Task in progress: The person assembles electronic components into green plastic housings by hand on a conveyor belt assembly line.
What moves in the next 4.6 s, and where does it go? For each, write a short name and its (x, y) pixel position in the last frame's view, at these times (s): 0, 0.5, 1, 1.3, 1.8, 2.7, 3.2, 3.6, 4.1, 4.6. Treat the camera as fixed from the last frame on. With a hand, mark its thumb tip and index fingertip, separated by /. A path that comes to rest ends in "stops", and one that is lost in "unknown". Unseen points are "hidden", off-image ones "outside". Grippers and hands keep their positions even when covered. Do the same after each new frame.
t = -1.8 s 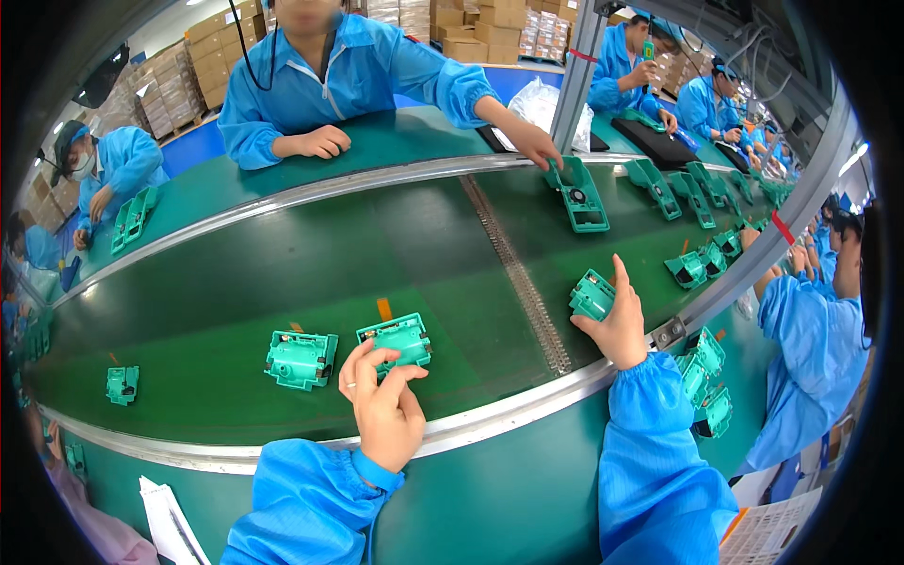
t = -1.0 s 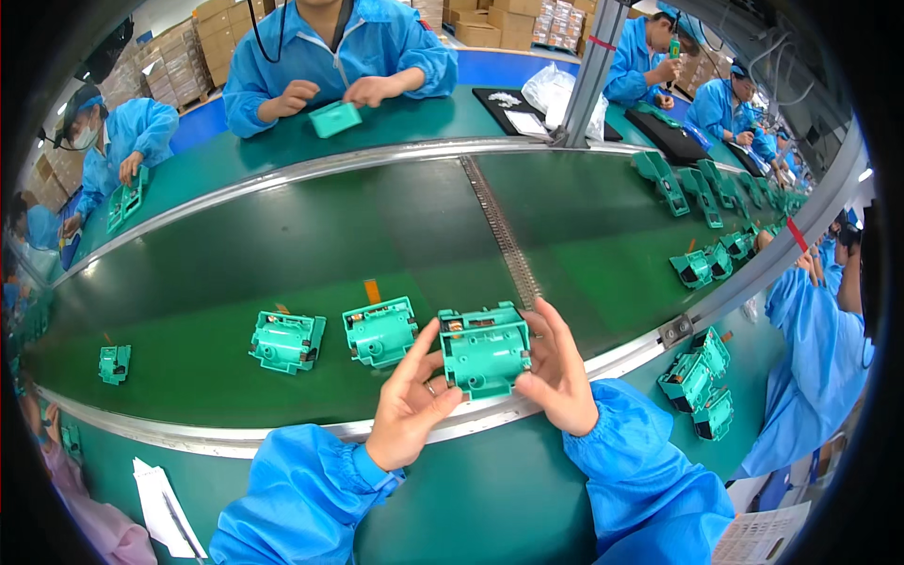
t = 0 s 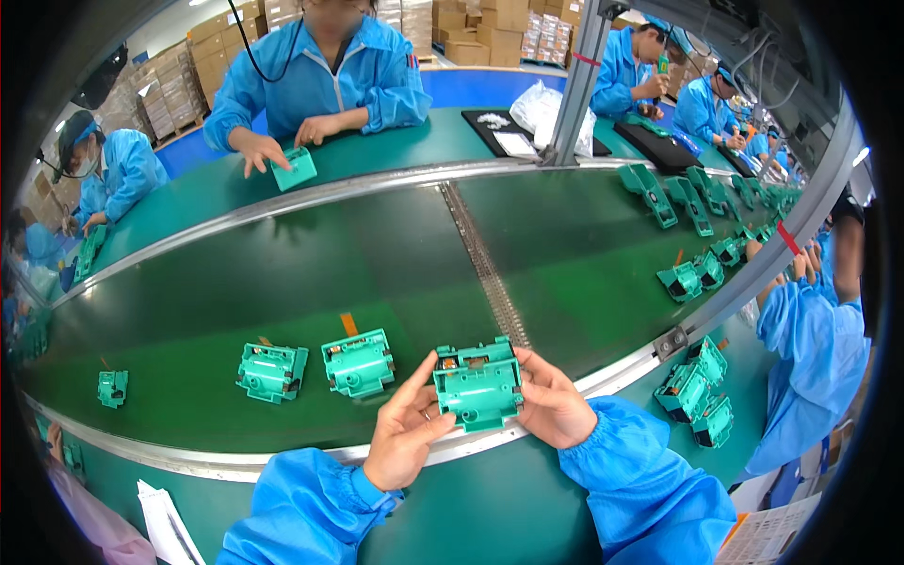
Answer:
green plastic housing: (477, 384) (496, 395) (491, 377) (493, 375) (500, 377) (509, 374) (450, 348) (439, 348) stops
left hand: (452, 421)/(432, 355) (470, 431)/(453, 362) (467, 415)/(443, 353) (468, 414)/(444, 351) (489, 409)/(457, 351) (501, 411)/(460, 343) (446, 370)/(401, 335) (496, 410)/(499, 378) (505, 406)/(518, 398) (506, 405)/(517, 396)
right hand: (521, 381)/(500, 350) (537, 377)/(505, 358) (539, 369)/(498, 355) (534, 375)/(504, 353) (539, 380)/(512, 354) (545, 382)/(519, 352) (531, 401)/(522, 371) (532, 396)/(526, 378) (615, 298)/(647, 262) (616, 312)/(638, 275)

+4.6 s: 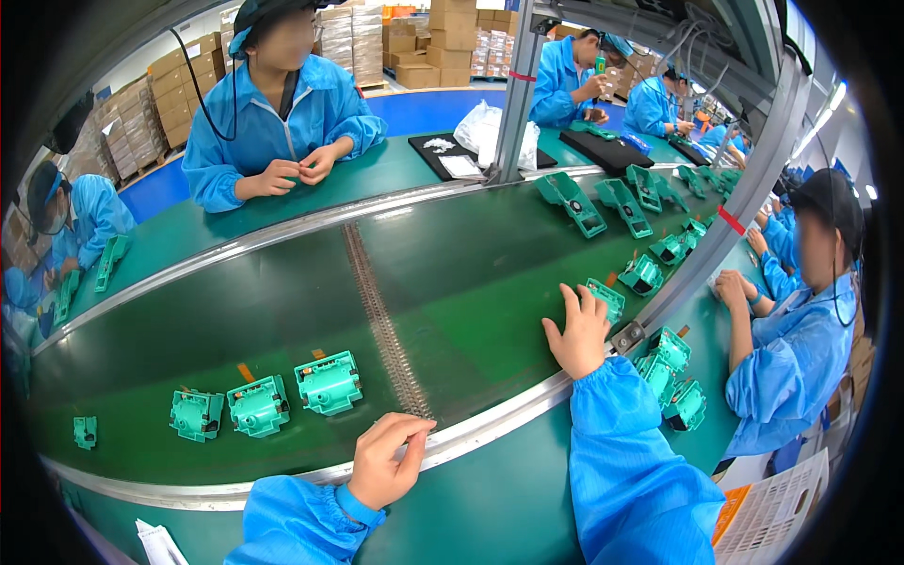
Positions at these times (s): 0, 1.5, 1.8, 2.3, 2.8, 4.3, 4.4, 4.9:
green plastic housing: (603, 301) (444, 398) (436, 391) (419, 373) (386, 360) (491, 463) stops
small beige tape scrap: hidden (438, 378) (423, 370) (429, 379) (520, 437) hidden hidden (377, 350)
left hand: (421, 434)/(430, 425) (423, 427)/(405, 374) (422, 420)/(395, 365) (431, 424)/(377, 366) (398, 407)/(340, 367) (432, 346)/(438, 329) (414, 352)/(418, 328) (478, 394)/(480, 381)
right hand: (551, 325)/(569, 284) (474, 431)/(459, 384) (470, 429)/(480, 345) (495, 384)/(473, 375) (482, 389)/(439, 385) (500, 297)/(475, 302) (512, 303)/(484, 309) (533, 327)/(466, 334)

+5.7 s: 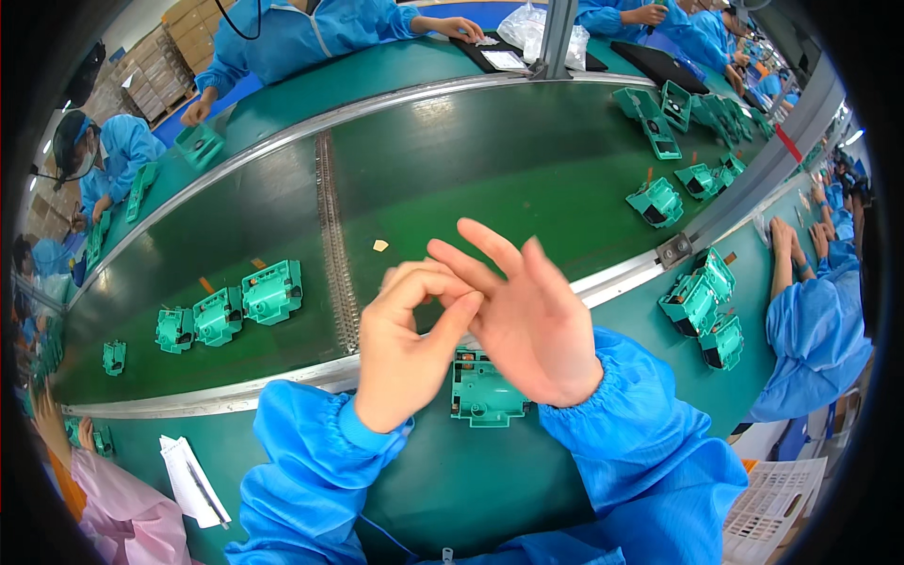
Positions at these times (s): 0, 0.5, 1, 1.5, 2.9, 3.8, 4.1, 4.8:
green plastic housing: (489, 388) (489, 388) (489, 388) (489, 388) (503, 378) (523, 370) (515, 362) (464, 269)
left hand: (467, 303)/(465, 294) (422, 368)/(438, 355) (449, 379)/(456, 383) (471, 378)/(476, 384) (514, 410)/(501, 329) (519, 407)/(519, 336) (505, 402)/(505, 341) (464, 322)/(438, 247)
right hand: (537, 238)/(462, 227) (480, 372)/(476, 347) (478, 383)/(485, 366) (491, 386)/(489, 369) (539, 394)/(523, 382) (553, 410)/(533, 394) (544, 397)/(561, 308) (477, 336)/(494, 245)

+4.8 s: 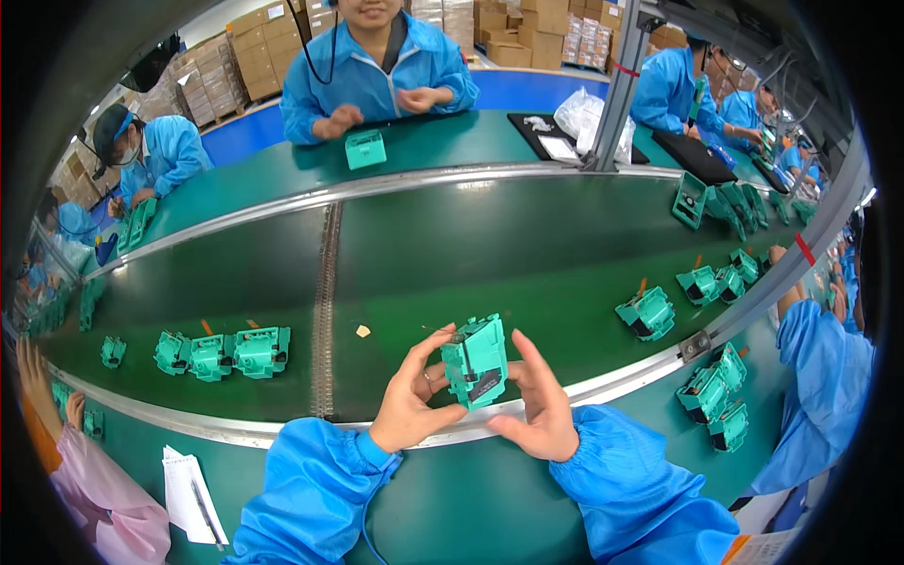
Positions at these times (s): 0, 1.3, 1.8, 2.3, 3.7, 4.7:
green plastic housing: (476, 362) (405, 321) (392, 327) stops
green plastic housing: (646, 314) (630, 319) (573, 304) (523, 349) (501, 360) (518, 365)
left hand: (467, 412)/(450, 334) (408, 353)/(373, 309) (419, 380)/(408, 344) (480, 387)/(476, 344) (470, 389)/(470, 343) (490, 400)/(487, 347)
right hand: (480, 428)/(508, 339) (643, 287)/(669, 271) (573, 341)/(603, 283) (538, 381)/(548, 326) (539, 393)/(548, 320) (557, 357)/(533, 353)

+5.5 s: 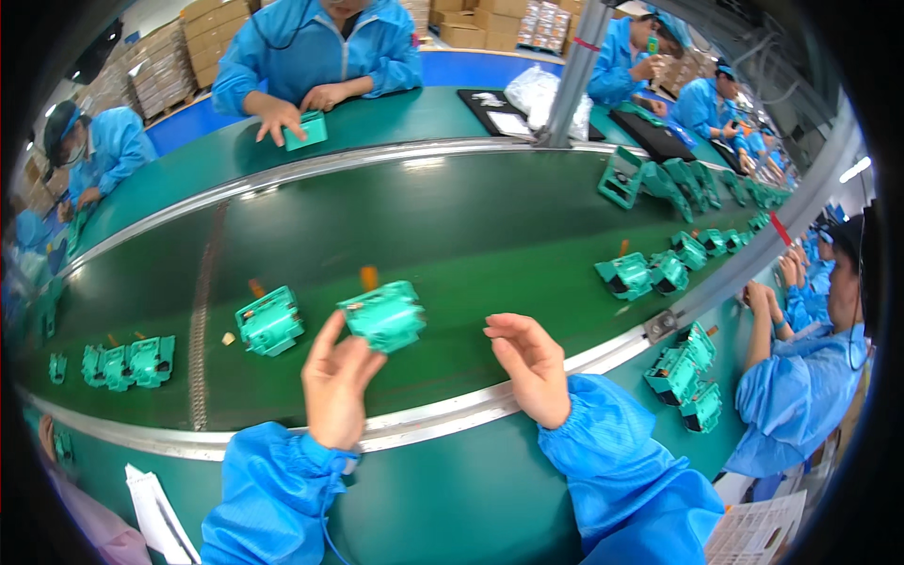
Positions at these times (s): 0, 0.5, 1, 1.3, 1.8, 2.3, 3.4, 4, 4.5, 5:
green plastic housing: (383, 316) (336, 309) stops
green plastic housing: (624, 275) (624, 270) (593, 264) (556, 272) (476, 345) (471, 345) (469, 326) (443, 311) stops
green plastic housing: (667, 271) (667, 271) (667, 271) (667, 271) (667, 271) (667, 271) (667, 271) (667, 271) (667, 271) (631, 278)
left hand: (361, 344)/(343, 312) (344, 339)/(317, 305) (396, 368)/(387, 340) (422, 384)/(421, 363) (426, 375)/(417, 326) (433, 378)/(418, 322) (435, 357)/(420, 315) (421, 352)/(403, 331) (401, 353)/(377, 336) (451, 375)/(454, 349)
right hand: (496, 344)/(494, 320) (610, 267)/(648, 249) (575, 291)/(616, 246) (552, 303)/(576, 263) (503, 379)/(502, 317) (517, 353)/(487, 313) (514, 349)/(514, 305) (487, 374)/(482, 336) (484, 398)/(472, 354) (626, 271)/(653, 255)

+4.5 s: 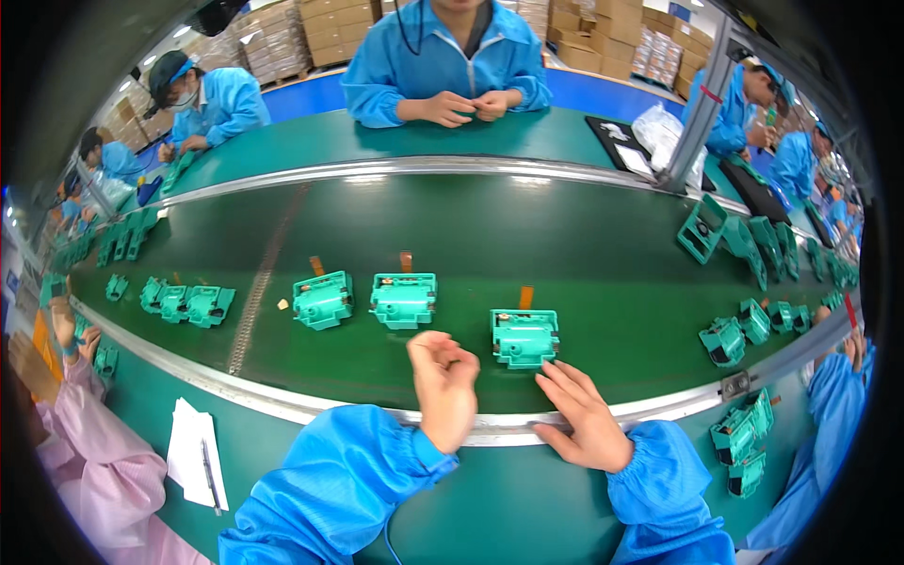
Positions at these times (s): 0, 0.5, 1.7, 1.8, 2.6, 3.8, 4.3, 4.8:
green plastic housing: (723, 340) (714, 330) (621, 339) (615, 347) (606, 363) (624, 357) (631, 361) (612, 331)
left hand: (471, 360)/(451, 338) (516, 394)/(526, 368) (547, 394)/(548, 360) (551, 392)/(550, 354) (562, 392)/(550, 336) (582, 389)/(572, 325) (575, 376)/(575, 334) (572, 371)/(554, 324)
right hand: (542, 425)/(543, 377) (710, 322)/(738, 310) (617, 370)/(644, 309) (614, 381)/(638, 319) (629, 370)/(606, 353) (643, 366)/(620, 340) (643, 377)/(627, 356) (614, 383)/(619, 347)

